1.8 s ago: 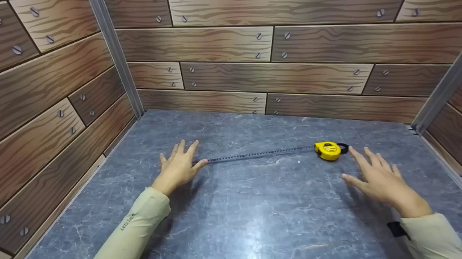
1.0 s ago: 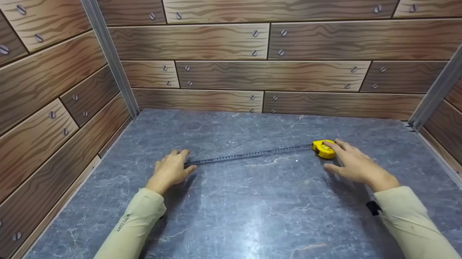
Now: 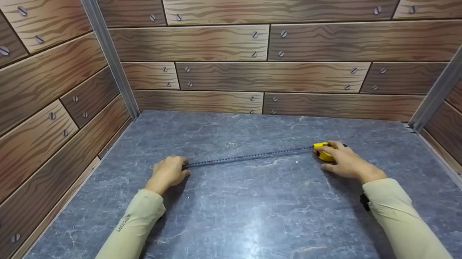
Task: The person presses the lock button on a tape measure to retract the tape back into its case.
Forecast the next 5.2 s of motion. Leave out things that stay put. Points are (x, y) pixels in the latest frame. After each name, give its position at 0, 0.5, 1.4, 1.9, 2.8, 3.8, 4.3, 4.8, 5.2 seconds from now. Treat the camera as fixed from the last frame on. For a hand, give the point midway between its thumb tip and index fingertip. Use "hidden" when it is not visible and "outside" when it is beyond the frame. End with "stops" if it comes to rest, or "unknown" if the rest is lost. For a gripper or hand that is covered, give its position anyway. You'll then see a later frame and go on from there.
yellow tape measure: (325, 151) (329, 160) (335, 178) (351, 187) (356, 178) (352, 178) (351, 179) (349, 180) (346, 181)
left hand: (197, 169) (192, 173) (185, 175) (186, 169) (185, 161) (187, 162) (189, 162) (191, 163) (193, 164)
right hand: (322, 159) (327, 167) (332, 187) (345, 196) (352, 194) (347, 183) (345, 183) (343, 185) (341, 186)

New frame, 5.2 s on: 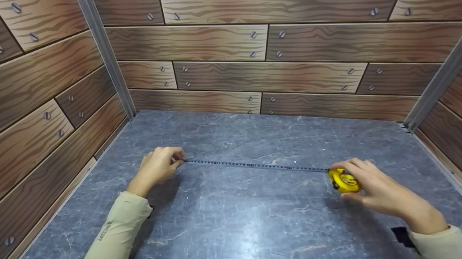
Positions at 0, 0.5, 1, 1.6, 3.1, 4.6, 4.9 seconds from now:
yellow tape measure: (344, 181) (343, 182) (342, 182) (340, 183) (338, 185) (335, 187) (334, 187)
left hand: (192, 164) (193, 165) (194, 166) (196, 167) (201, 170) (205, 172) (206, 173)
right hand: (339, 186) (337, 187) (336, 187) (335, 188) (333, 190) (329, 192) (328, 192)

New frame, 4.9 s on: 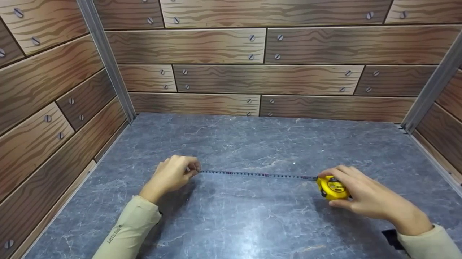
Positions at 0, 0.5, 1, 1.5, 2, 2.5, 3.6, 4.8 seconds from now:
yellow tape measure: (333, 187) (331, 188) (330, 189) (329, 190) (327, 190) (326, 189) (323, 188) (319, 188)
left hand: (206, 174) (207, 175) (208, 176) (208, 177) (209, 177) (214, 176) (219, 176) (223, 177)
right hand: (327, 193) (326, 194) (324, 194) (323, 195) (321, 195) (320, 194) (318, 193) (315, 193)

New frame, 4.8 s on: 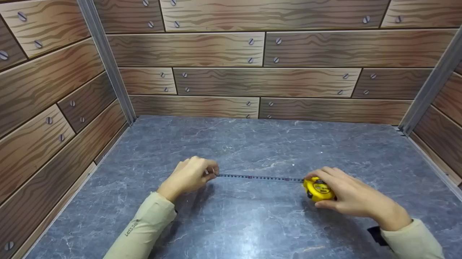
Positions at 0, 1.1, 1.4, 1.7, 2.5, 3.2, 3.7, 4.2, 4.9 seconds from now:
yellow tape measure: (318, 189) (316, 189) (316, 189) (314, 188) (311, 188) (308, 187) (306, 189) (305, 189) (302, 189)
left hand: (223, 179) (229, 179) (229, 179) (231, 179) (236, 180) (239, 180) (242, 181) (244, 182) (247, 183)
right hand: (314, 194) (310, 194) (310, 194) (309, 193) (306, 193) (304, 193) (303, 194) (301, 194) (298, 196)

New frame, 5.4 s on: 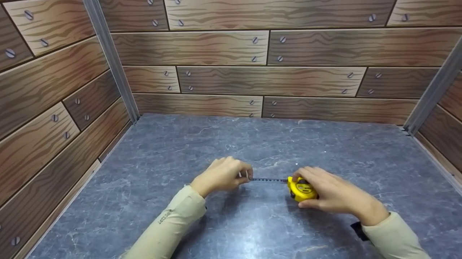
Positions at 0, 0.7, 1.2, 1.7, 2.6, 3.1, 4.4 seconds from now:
yellow tape measure: (302, 189) (300, 190) (297, 191) (294, 192) (290, 194) (288, 194) (285, 190)
left hand: (255, 182) (261, 184) (265, 186) (268, 187) (273, 189) (276, 189) (268, 184)
right hand: (299, 195) (298, 196) (296, 198) (293, 198) (290, 201) (289, 201) (286, 196)

